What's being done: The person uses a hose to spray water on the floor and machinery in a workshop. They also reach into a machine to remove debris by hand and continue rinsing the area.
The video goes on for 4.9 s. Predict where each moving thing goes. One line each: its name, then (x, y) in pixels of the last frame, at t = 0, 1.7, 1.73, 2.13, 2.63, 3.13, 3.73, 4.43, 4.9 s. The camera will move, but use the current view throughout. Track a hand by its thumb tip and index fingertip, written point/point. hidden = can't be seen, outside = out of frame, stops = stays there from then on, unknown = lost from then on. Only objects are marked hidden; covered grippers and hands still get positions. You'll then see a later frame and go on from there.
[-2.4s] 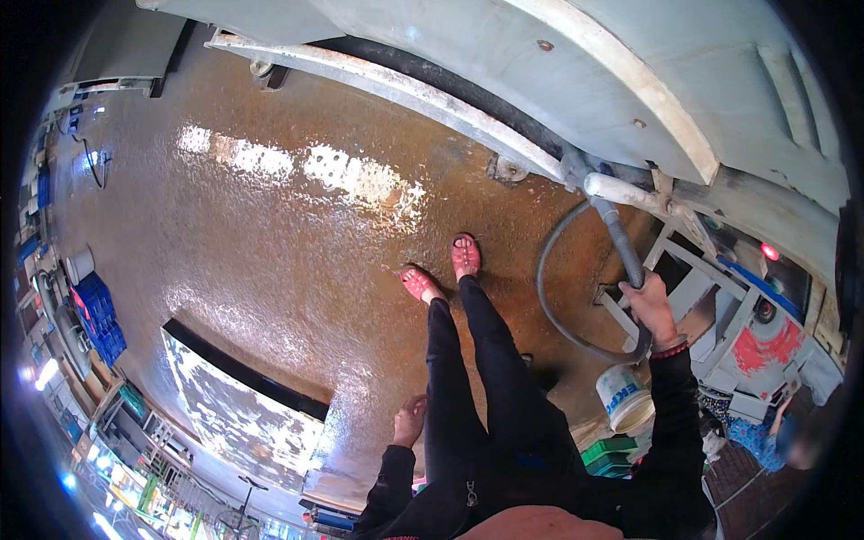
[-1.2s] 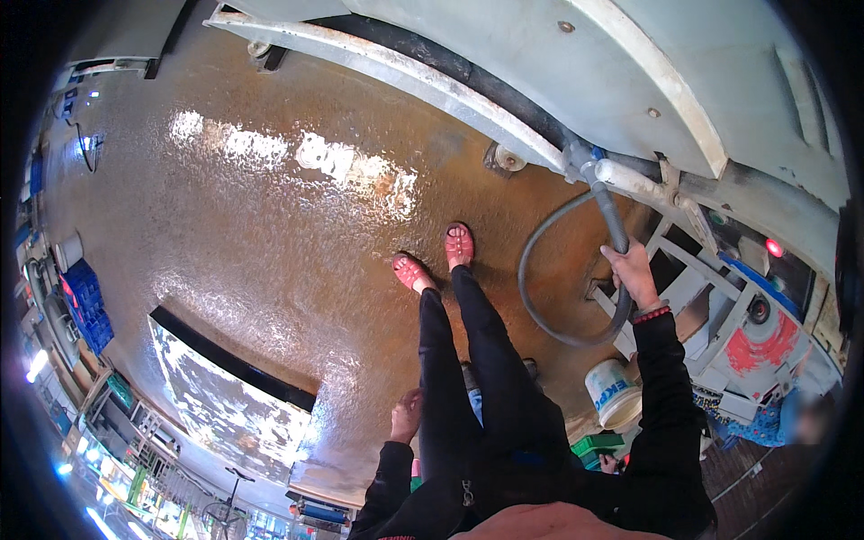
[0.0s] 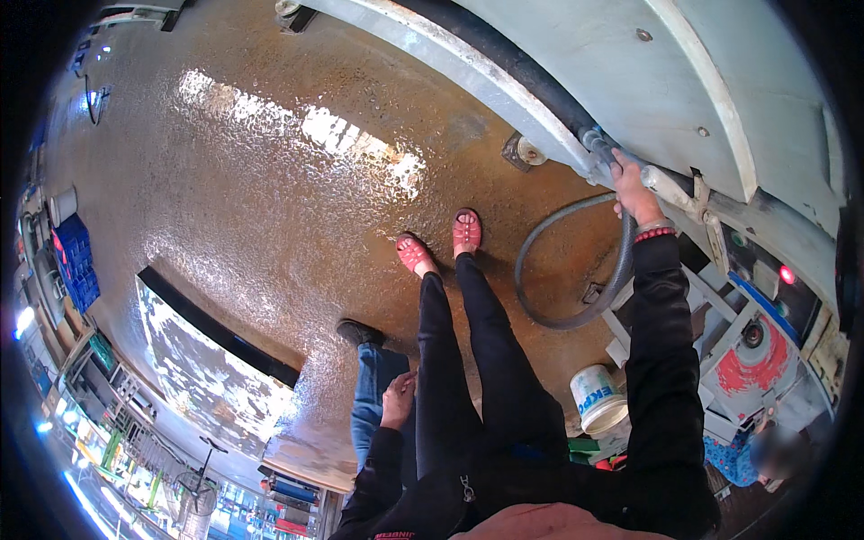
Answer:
gray hose with blue valve: (612, 165) (558, 156) (560, 156) (519, 136) (532, 179) (478, 159) (403, 133) (234, 209) (94, 242)
left hand: (412, 382)/(412, 374) (430, 400)/(423, 386) (428, 398)/(421, 384) (445, 390)/(426, 370) (421, 380)/(398, 358) (373, 374)/(348, 348) (374, 376)/(351, 354) (311, 369)/(312, 362) (134, 344)/(146, 314)
right hand: (612, 164)/(614, 151) (579, 240)/(592, 209) (579, 241)/(594, 211) (529, 214)/(547, 179) (527, 268)/(534, 262) (453, 215)/(466, 223) (399, 203)/(414, 208) (296, 310)/(299, 294) (143, 313)/(138, 288)

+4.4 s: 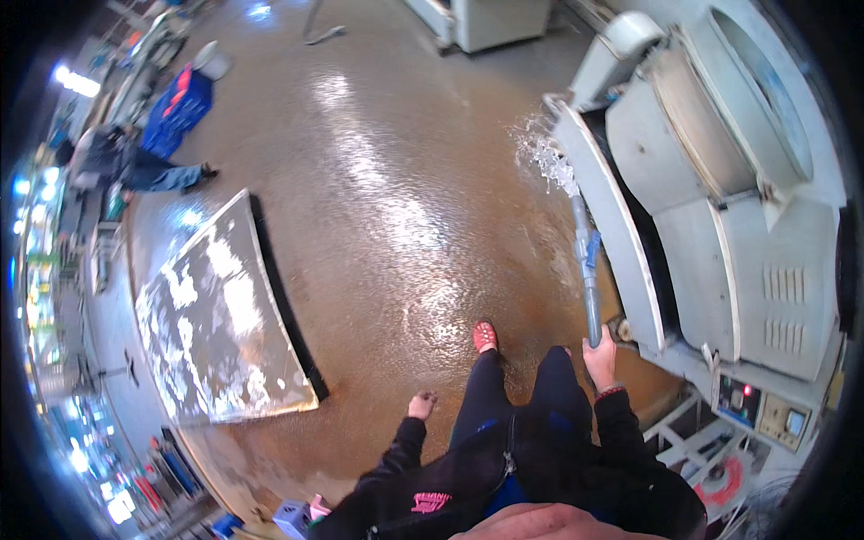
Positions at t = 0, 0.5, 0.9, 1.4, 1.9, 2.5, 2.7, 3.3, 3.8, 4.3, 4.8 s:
gray hose with blue valve: (589, 274) (549, 205) (446, 90) (412, 19) (398, 25) (433, 10) (439, 10) outside outside outside outside
left hand: (436, 396)/(432, 392) (519, 282)/(520, 274) (483, 118)/(488, 136) (425, 47)/(427, 59) (405, 49)/(408, 65) (434, 16)/(435, 31) outside/(402, 16) outside outside outside outside
right hand: (585, 339)/(595, 332) (565, 278)/(574, 266) (476, 175)/(476, 134) (400, 82)/(418, 61) (394, 101)/(404, 91) (428, 76)/(438, 84) (435, 58)/(442, 66) (450, 36)/(461, 45) (425, 24)/(435, 33) (445, 32)/(459, 38) (447, 27)/(459, 31)

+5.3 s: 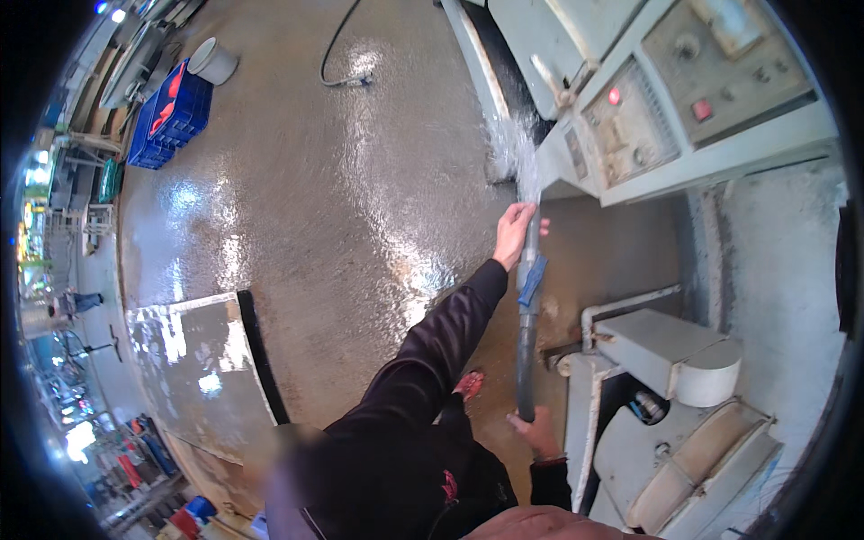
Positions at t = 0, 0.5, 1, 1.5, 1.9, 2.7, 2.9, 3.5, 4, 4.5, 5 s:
gray hose with blue valve: (528, 310) (515, 286) (508, 284) (508, 285) (514, 292) (514, 294) (514, 294) (514, 294) (511, 295) (508, 306) (506, 293)
left hand: (530, 205)/(535, 208) (521, 191)/(526, 190) (513, 191)/(517, 191) (512, 197)/(512, 195) (516, 199)/(515, 198) (520, 194)/(518, 191) (519, 193)/(519, 191) (518, 194)/(519, 193) (518, 196)/(518, 193) (513, 202)/(514, 199) (512, 203)/(515, 195)
right hand: (510, 415)/(518, 420) (498, 378)/(508, 387) (494, 371)/(503, 381) (496, 378)/(507, 386) (503, 390)/(510, 392) (500, 386)/(507, 389) (499, 387)/(505, 389) (499, 385)/(506, 388) (495, 388)/(503, 390) (491, 394)/(497, 397) (488, 380)/(495, 386)

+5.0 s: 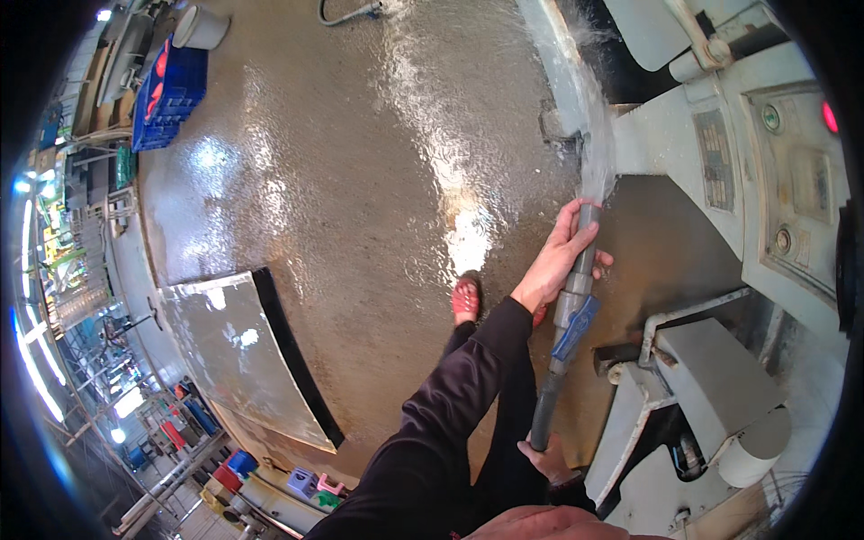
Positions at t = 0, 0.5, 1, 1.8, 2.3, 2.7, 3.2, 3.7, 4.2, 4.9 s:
gray hose with blue valve: (562, 356) (557, 315) (560, 338) (555, 324) (548, 329) (551, 329) (545, 332) (540, 338) (538, 341) (550, 351)
left hand: (593, 223)/(596, 202) (558, 356)/(553, 333) (553, 373)/(546, 363) (555, 369)/(558, 349) (553, 368)/(556, 351) (553, 373)/(559, 354) (549, 371)/(553, 359) (545, 374)/(546, 366) (543, 378)/(542, 372) (549, 390)/(559, 375)
right hand: (519, 443)/(527, 447) (515, 401)/(522, 403) (631, 276)/(632, 258) (593, 204)/(627, 181) (589, 210)/(620, 183) (597, 215)/(634, 187) (593, 216)/(632, 188) (588, 220)/(626, 190) (584, 230)/(625, 199) (598, 238)/(635, 207)

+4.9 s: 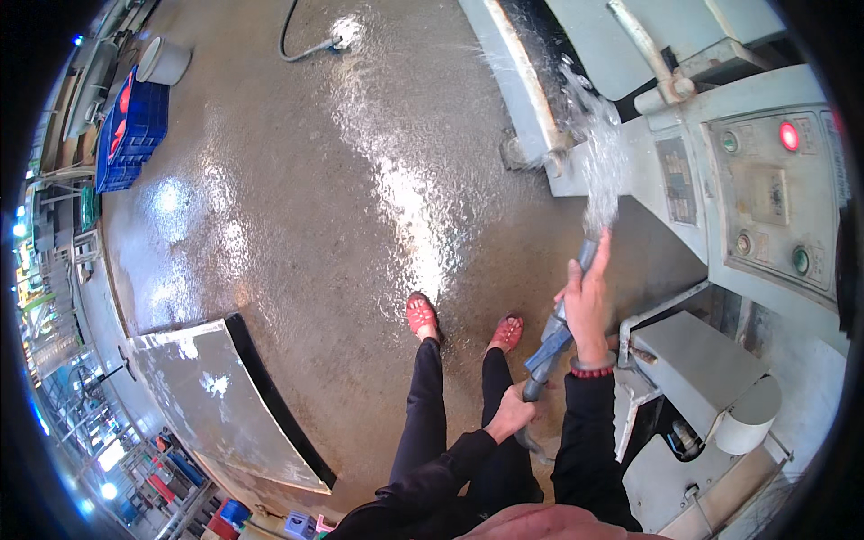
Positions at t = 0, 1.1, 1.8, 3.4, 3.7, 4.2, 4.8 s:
gray hose with blue valve: (541, 369) (548, 363) (530, 378) (530, 418) (444, 469) (403, 484) (459, 505)
left hand: (543, 404)/(550, 389) (553, 397)/(553, 393) (523, 418)/(522, 417) (519, 457)/(519, 454) (427, 500)/(425, 500) (386, 510)/(385, 509) (446, 517)/(446, 515)
right hand: (575, 263)/(605, 230) (572, 257)/(603, 225) (537, 306)/(555, 295) (576, 345)/(591, 336) (477, 412)/(488, 409) (431, 439)/(444, 436) (502, 463)/(516, 460)

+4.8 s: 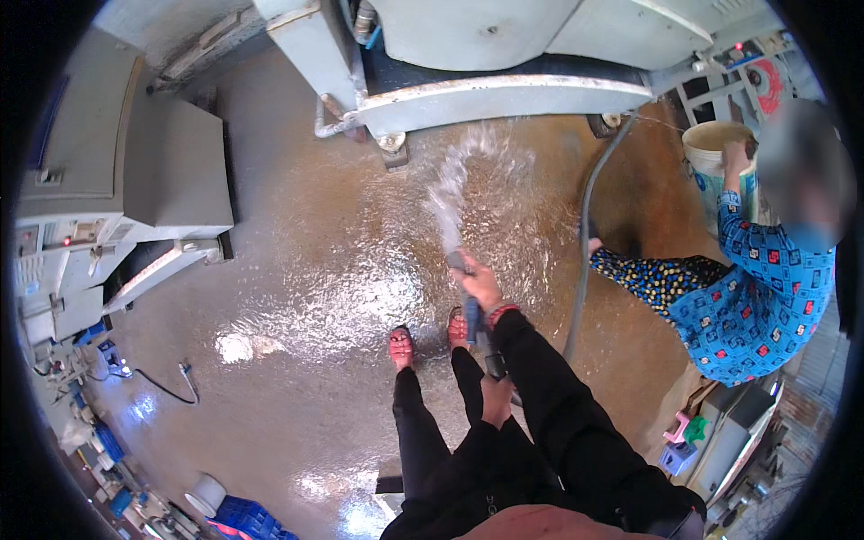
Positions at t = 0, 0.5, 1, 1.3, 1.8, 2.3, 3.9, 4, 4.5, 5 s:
gray hose with blue valve: (489, 348) (453, 279) (515, 251) (588, 234) (679, 184) (735, 113) (749, 93) (749, 93) hidden hidden
left hand: (512, 369)/(511, 366) (487, 310)/(482, 313) (511, 294)/(506, 292) (562, 273)/(549, 265) (680, 223)/(669, 215) (776, 158)/(769, 145) (708, 162)/(703, 160) (700, 215)/(692, 216) (695, 320)/(691, 325) (660, 315)/(644, 320)
right hand: (455, 272)/(461, 250) (452, 258)/(430, 253) (541, 247)/(529, 235) (617, 221)/(620, 197) (694, 154)/(700, 141) (658, 225)/(683, 234) (736, 101)/(734, 102) (730, 92)/(728, 91) (707, 102)/(702, 93) outside

